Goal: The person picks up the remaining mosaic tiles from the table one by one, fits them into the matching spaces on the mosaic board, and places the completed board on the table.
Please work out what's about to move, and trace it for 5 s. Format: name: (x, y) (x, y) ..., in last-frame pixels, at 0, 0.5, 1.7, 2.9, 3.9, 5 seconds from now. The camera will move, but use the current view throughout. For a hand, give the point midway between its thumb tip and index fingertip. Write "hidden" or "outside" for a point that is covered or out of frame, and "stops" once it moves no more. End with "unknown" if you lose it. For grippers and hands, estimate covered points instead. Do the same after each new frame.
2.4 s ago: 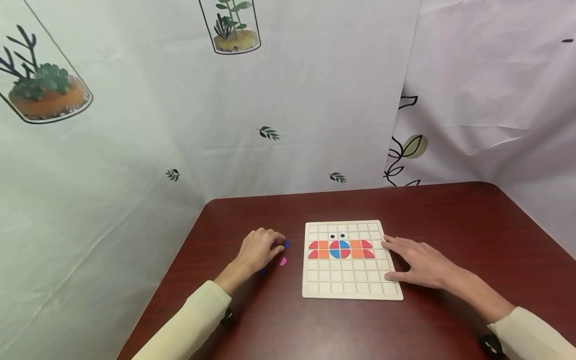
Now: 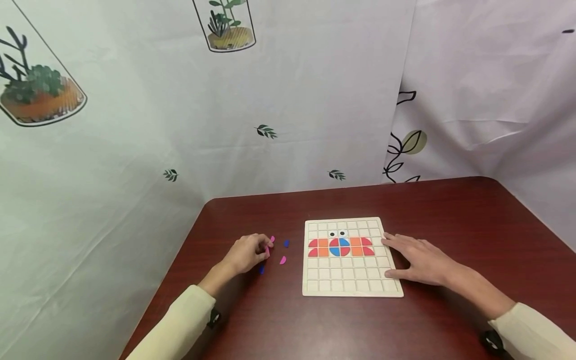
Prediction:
pink half-circle tile: (267, 254) (273, 253) (286, 240) (311, 242) (331, 258) (339, 263)
left hand: (265, 255) (267, 256) (281, 242) (307, 242) (328, 256) (336, 261)

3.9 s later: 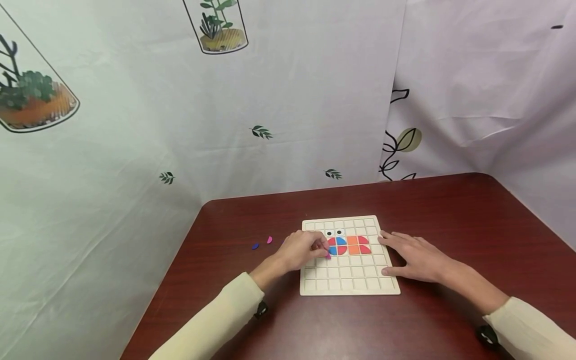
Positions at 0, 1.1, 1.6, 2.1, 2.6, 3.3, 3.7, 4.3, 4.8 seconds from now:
left hand: (325, 256) (333, 260) (334, 261) (335, 261) (335, 261) (335, 263) (334, 261) (330, 254) (322, 248)

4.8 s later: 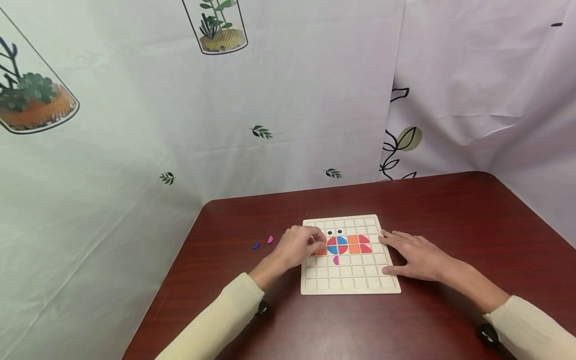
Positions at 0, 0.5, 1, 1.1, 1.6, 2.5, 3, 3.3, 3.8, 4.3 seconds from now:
left hand: (322, 247) (308, 240) (294, 236) (290, 236) (278, 236) (258, 241) (254, 244) stops

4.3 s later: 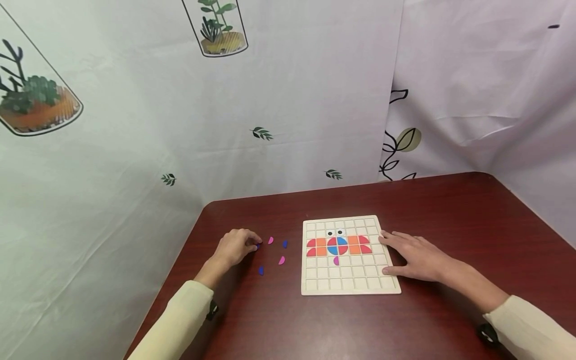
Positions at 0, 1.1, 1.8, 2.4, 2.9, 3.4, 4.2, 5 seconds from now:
dark blue half-circle tile: (257, 246) (257, 246) (256, 246) (260, 242) (267, 237) (281, 232) (300, 231) (321, 239)
left hand: (253, 247) (253, 247) (252, 245) (254, 240) (263, 235) (277, 231) (296, 228) (317, 236)

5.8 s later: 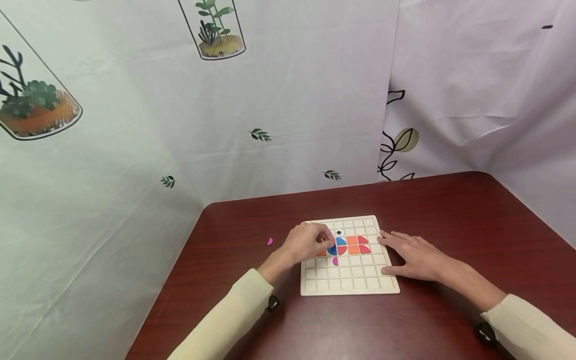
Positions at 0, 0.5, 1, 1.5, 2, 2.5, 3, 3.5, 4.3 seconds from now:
dark blue half-circle tile: (333, 249) (341, 258) stops
left hand: (331, 246) (339, 255) (339, 259) (339, 259) (338, 257) (336, 257) (338, 264) (322, 243) (279, 226)

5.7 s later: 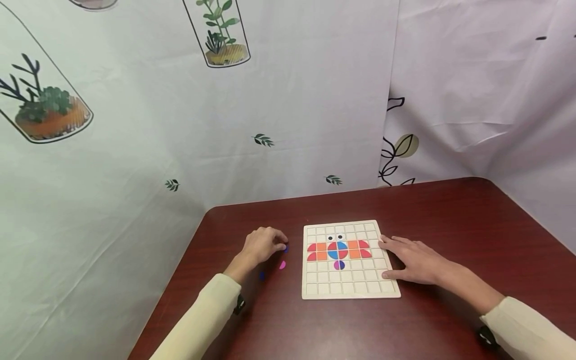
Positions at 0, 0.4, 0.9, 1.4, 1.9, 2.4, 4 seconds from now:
dark blue half-circle tile: (285, 249) (286, 248) (287, 247) (288, 247) (289, 244) (291, 239) (332, 264)
left hand: (282, 246) (282, 249) (283, 251) (283, 249) (284, 243) (288, 237) (332, 262)

